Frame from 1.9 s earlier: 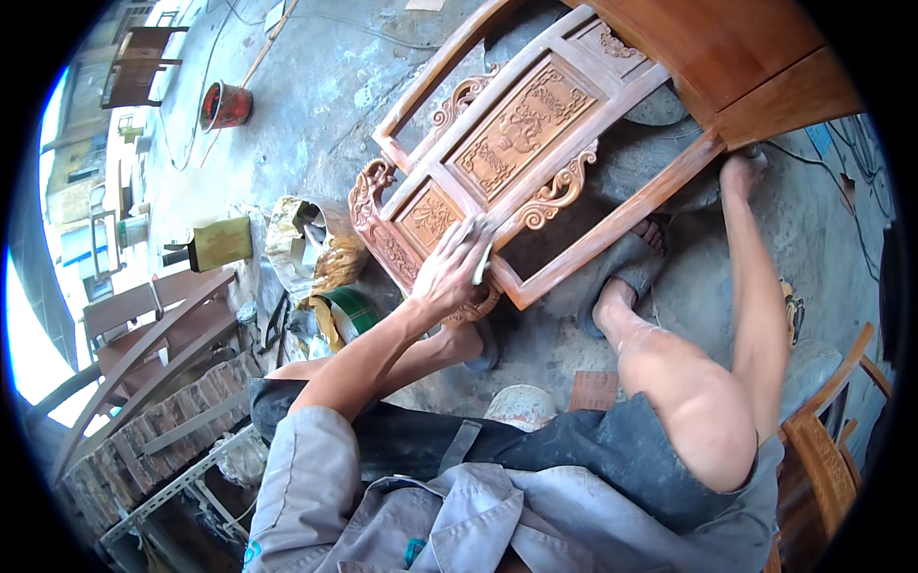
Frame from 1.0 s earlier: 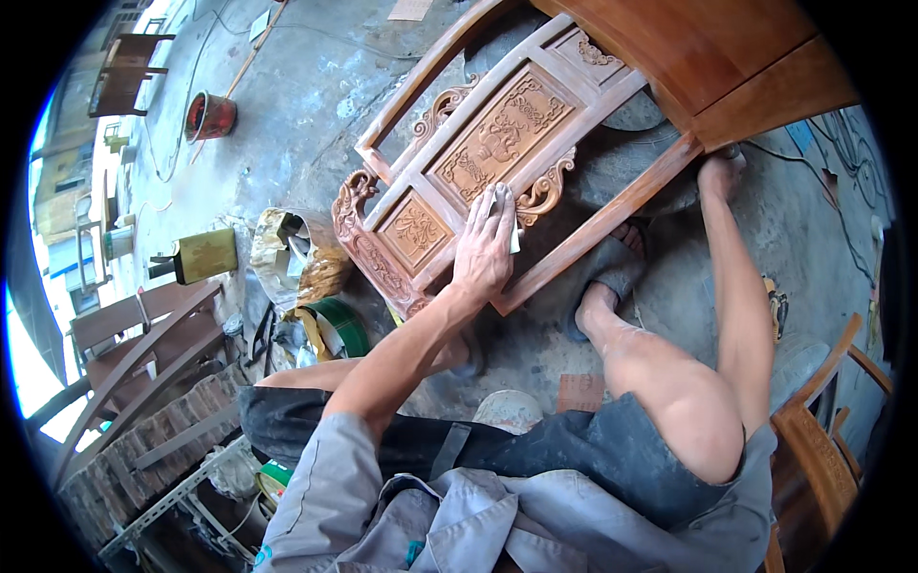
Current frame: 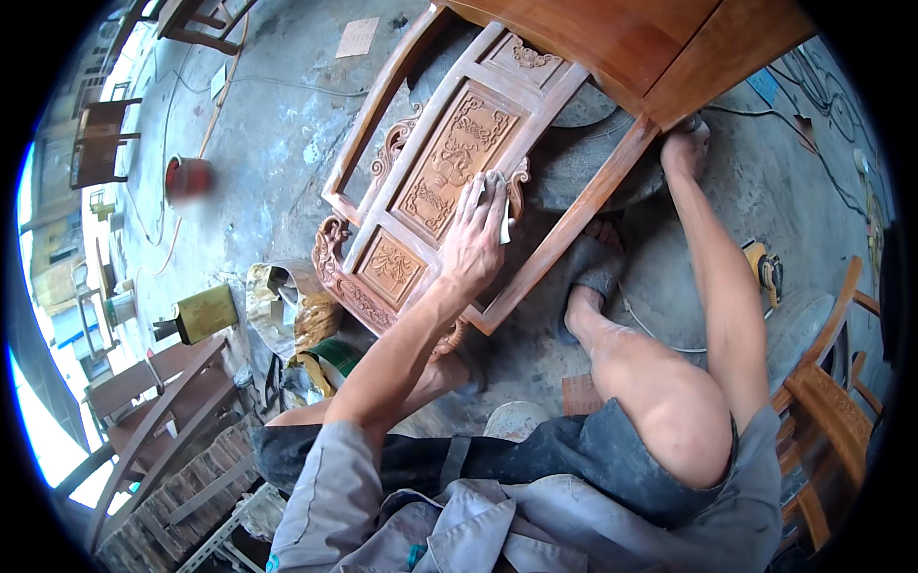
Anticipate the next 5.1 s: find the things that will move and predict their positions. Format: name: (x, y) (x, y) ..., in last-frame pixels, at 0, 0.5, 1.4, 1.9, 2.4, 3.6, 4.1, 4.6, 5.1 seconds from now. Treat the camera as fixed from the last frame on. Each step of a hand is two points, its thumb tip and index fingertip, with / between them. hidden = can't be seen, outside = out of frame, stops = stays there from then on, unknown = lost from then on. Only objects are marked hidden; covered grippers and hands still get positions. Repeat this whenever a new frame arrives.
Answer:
folded pale sandpaper: (503, 223) (498, 222) (500, 223) (544, 171) (519, 192) (401, 290) (375, 291) (403, 291) (482, 301)
left hand: (496, 232)/(495, 188) (506, 215)/(499, 175) (498, 227)/(497, 184) (539, 171)/(532, 129) (514, 202)/(504, 163) (385, 296)/(388, 267) (325, 253)/(350, 226) (352, 244)/(374, 242) (471, 278)/(480, 283)
right hand: (688, 112)/(698, 124) (685, 111)/(695, 124) (683, 109)/(697, 122) (684, 113)/(696, 122) (682, 113)/(694, 123) (653, 161)/(659, 170) (348, 312)/(332, 240) (353, 280)/(337, 234) (476, 332)/(466, 261)

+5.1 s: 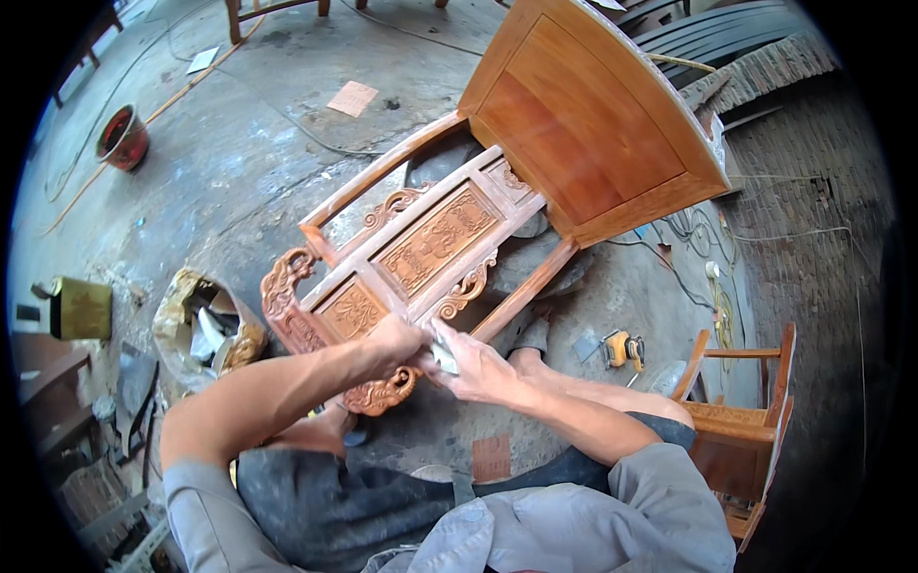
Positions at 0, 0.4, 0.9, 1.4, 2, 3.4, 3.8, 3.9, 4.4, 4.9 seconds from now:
folded pale sandpaper: (442, 354) (517, 249) (505, 232) (508, 235) (487, 209) (516, 242) (511, 241) (528, 226) (458, 297) (468, 287)
left hand: (433, 334)/(437, 341) (379, 239)/(374, 214) (383, 251)/(371, 215) stops
right hand: (436, 380)/(436, 317) (516, 259)/(507, 230) (513, 240)/(501, 212) (505, 233)/(491, 209) (491, 217)/(483, 191) (519, 238)/(501, 229) (515, 239)/(497, 231) (521, 234)/(504, 226) (465, 285)/(443, 281) (471, 282)/(451, 277)

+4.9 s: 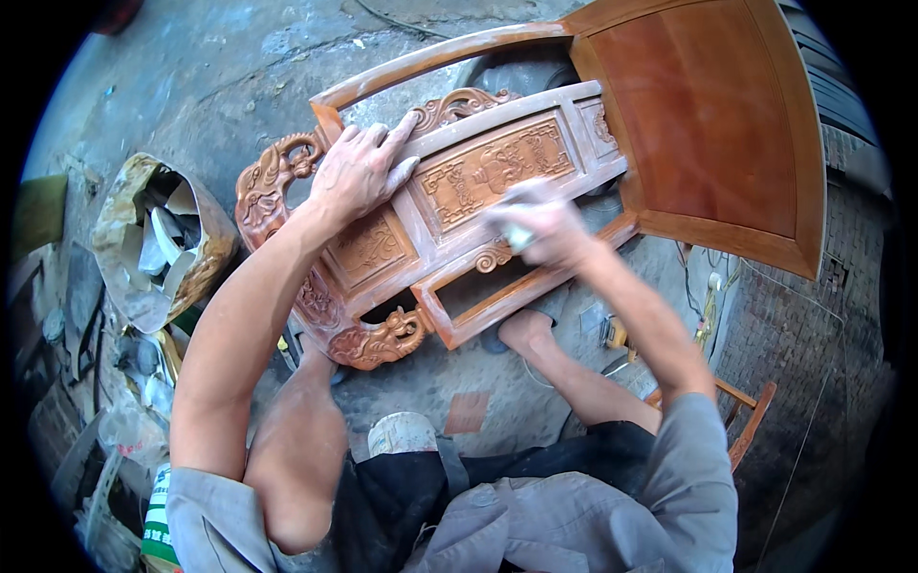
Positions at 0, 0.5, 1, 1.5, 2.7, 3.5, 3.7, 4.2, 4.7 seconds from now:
folded pale sandpaper: (515, 236) (568, 212) (520, 244) (453, 282) (429, 229) (420, 210) (461, 190) (536, 144) (425, 212)
left hand: (412, 162)/(415, 113) (417, 161)/(423, 111) (414, 157)/(418, 111) (383, 142)/(391, 119) (384, 141)/(384, 134) (381, 147)/(382, 138) stops
right hand: (519, 230)/(498, 217) (547, 219)/(528, 205) (518, 236)/(491, 220) (447, 269)/(444, 228) (436, 226)/(422, 191) (427, 207)/(419, 173) (473, 185)/(466, 152) (543, 157)/(538, 121) (442, 202)/(442, 162)

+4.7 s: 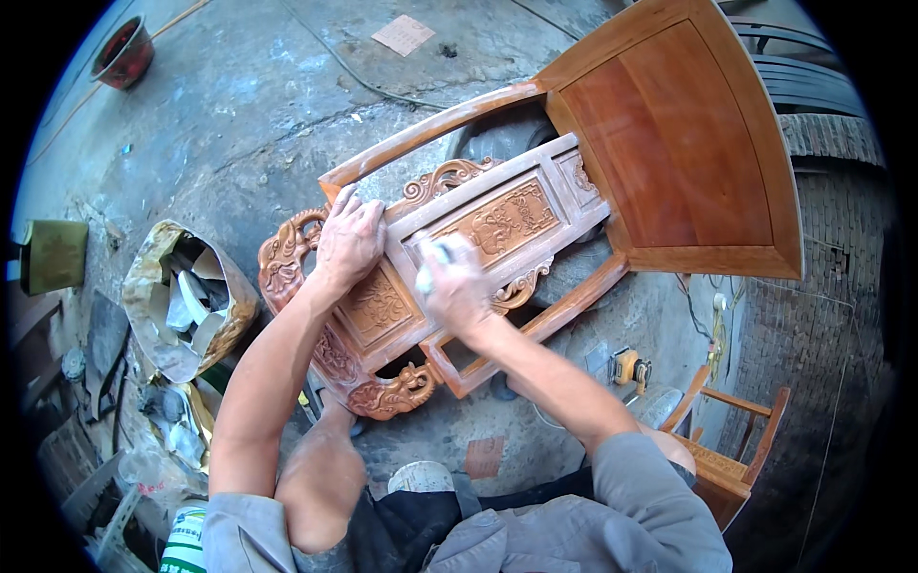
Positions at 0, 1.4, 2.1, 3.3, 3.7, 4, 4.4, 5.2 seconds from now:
folded pale sandpaper: (426, 275) (552, 217) (560, 238) (558, 237) (558, 226) (549, 209) (551, 202) (551, 210)
right hand: (440, 265)/(437, 228) (551, 214)/(557, 173) (560, 231)/(561, 192) (555, 232)/(550, 203) (557, 221)/(551, 194) (553, 216)/(543, 182) (552, 203)/(538, 179) (553, 211)/(534, 187)

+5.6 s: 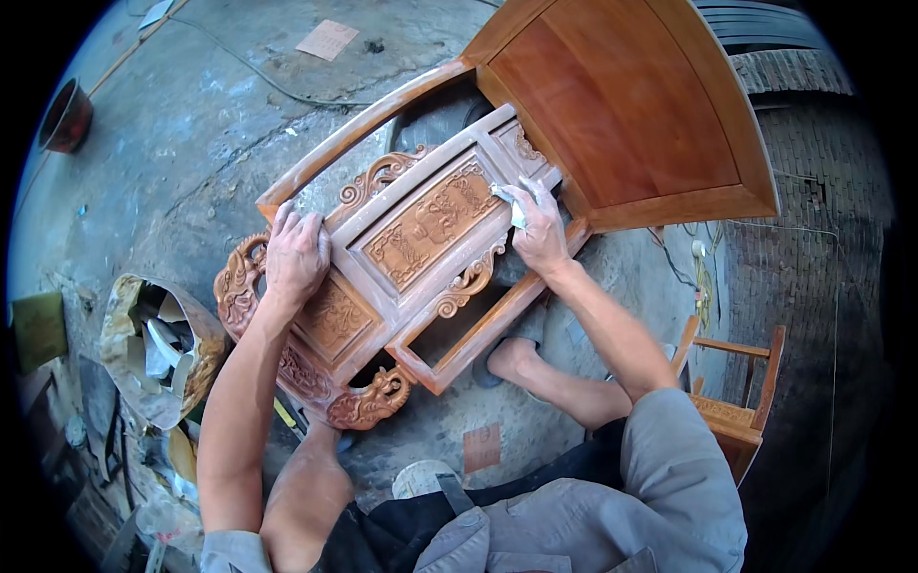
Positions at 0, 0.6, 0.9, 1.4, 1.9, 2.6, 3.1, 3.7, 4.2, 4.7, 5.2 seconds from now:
folded pale sandpaper: (516, 212) (511, 227) (516, 217) (522, 219) (495, 243) (488, 223) (478, 212) (484, 210) (484, 217) stops
right hand: (522, 215)/(506, 187) (513, 227)/(506, 194) (521, 224)/(508, 194) (523, 223)/(510, 195) (499, 238)/(486, 209) (489, 219)/(484, 186) (488, 218)/(476, 179) (491, 210)/(472, 178) (489, 217)/(485, 180) (489, 224)/(479, 188) (491, 219)/(476, 185)

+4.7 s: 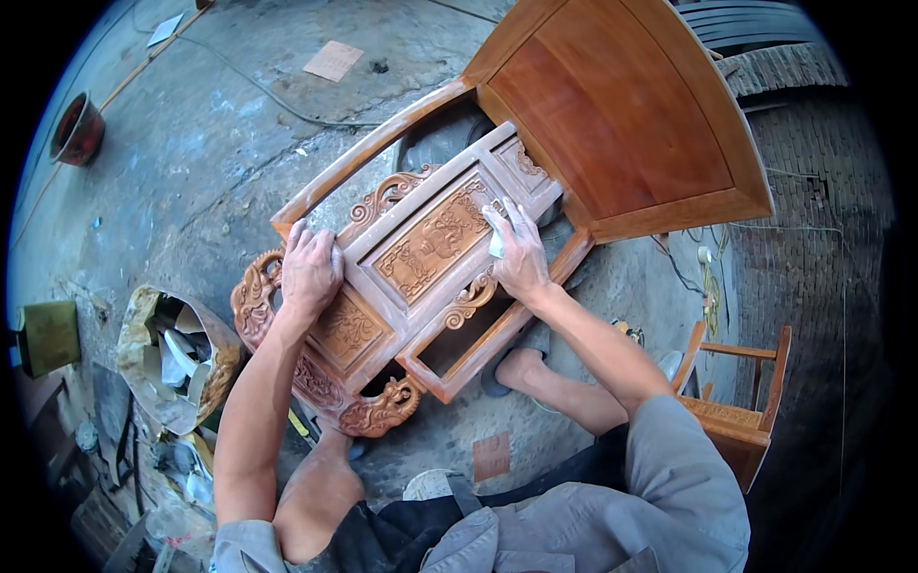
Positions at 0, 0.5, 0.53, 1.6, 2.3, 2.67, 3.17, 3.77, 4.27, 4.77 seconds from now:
folded pale sandpaper: (496, 241) (494, 234) (497, 241) (495, 252) (482, 264) (469, 270) (475, 262) (478, 270) (478, 242) (469, 238)
right hand: (495, 238)/(484, 203) (497, 232)/(481, 200) (501, 236)/(483, 205) (500, 260)/(492, 226) (483, 267)/(469, 239) (480, 275)/(468, 237) (485, 264)/(469, 227) (487, 268)/(479, 231) (478, 246)/(465, 210) (477, 239)/(458, 205)

